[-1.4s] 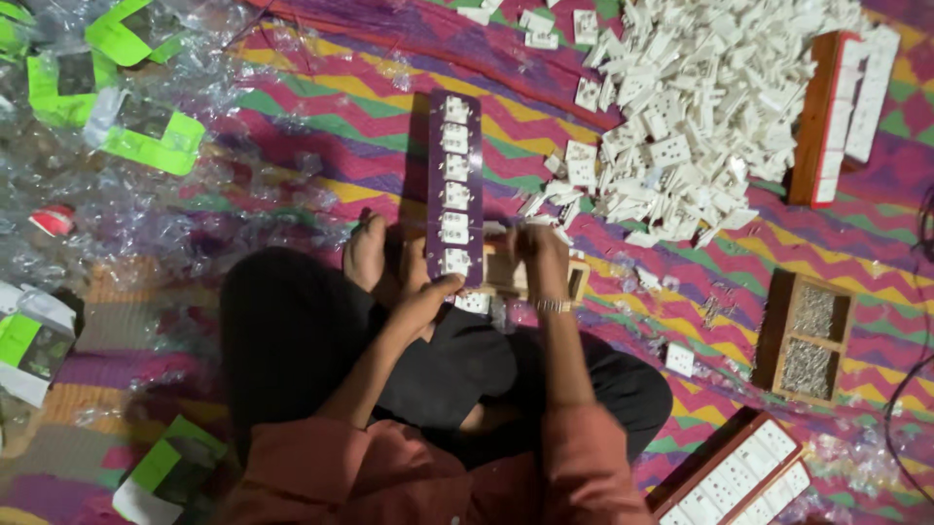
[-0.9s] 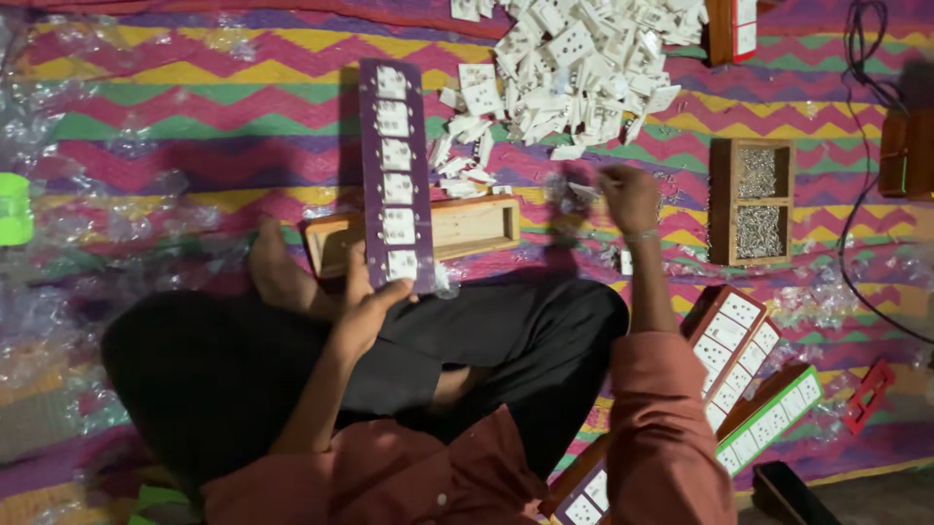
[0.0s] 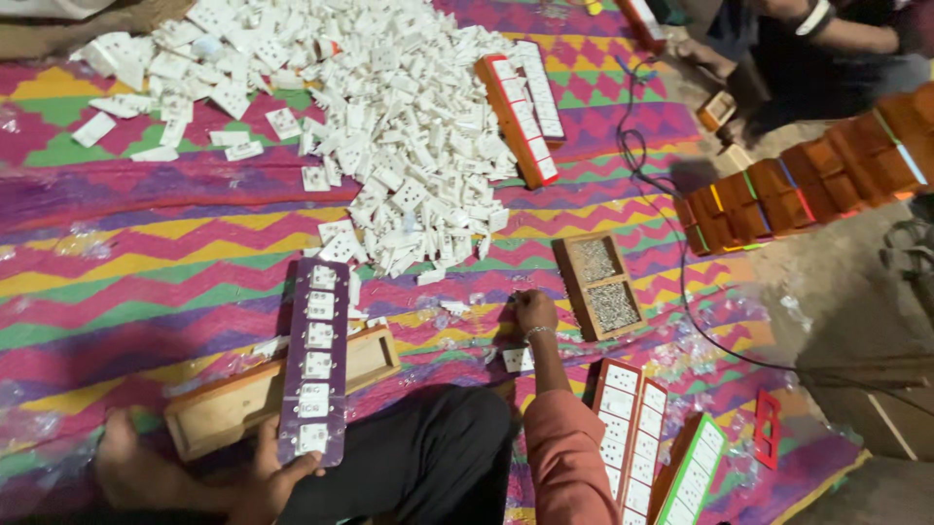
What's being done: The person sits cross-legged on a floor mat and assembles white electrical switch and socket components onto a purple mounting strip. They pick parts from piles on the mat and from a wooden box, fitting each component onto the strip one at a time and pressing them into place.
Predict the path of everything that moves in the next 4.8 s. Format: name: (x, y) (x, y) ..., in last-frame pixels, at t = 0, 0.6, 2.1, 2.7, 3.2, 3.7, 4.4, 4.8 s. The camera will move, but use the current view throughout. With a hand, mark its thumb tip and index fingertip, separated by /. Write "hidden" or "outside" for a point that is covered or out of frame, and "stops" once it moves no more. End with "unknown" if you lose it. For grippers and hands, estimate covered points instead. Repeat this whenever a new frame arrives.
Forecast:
purple mounting strip with white switches: (317, 362) (314, 360) (269, 330) (272, 336) (272, 335) (273, 330) (279, 343) (275, 355)
left hand: (315, 453)/(299, 414) (314, 446)/(296, 409) (287, 442)/(260, 403) (287, 447)/(262, 406) (288, 446)/(261, 407) (289, 448)/(261, 407) (291, 446)/(265, 407) (285, 453)/(262, 412)
right hand: (516, 293)/(520, 291) (530, 284)/(538, 287) (318, 428)/(309, 421) (311, 430)/(300, 419) (316, 426)/(307, 415) (311, 433)/(304, 419) (313, 426)/(317, 405) (299, 438)/(307, 424)

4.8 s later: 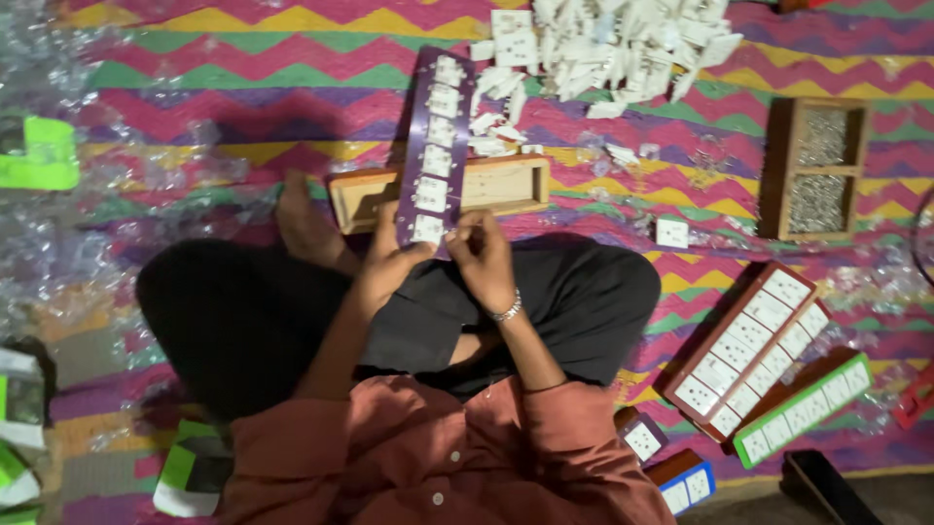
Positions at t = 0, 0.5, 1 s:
right hand: (447, 237)/(458, 227) (683, 173)/(679, 171) (706, 165)/(714, 170)

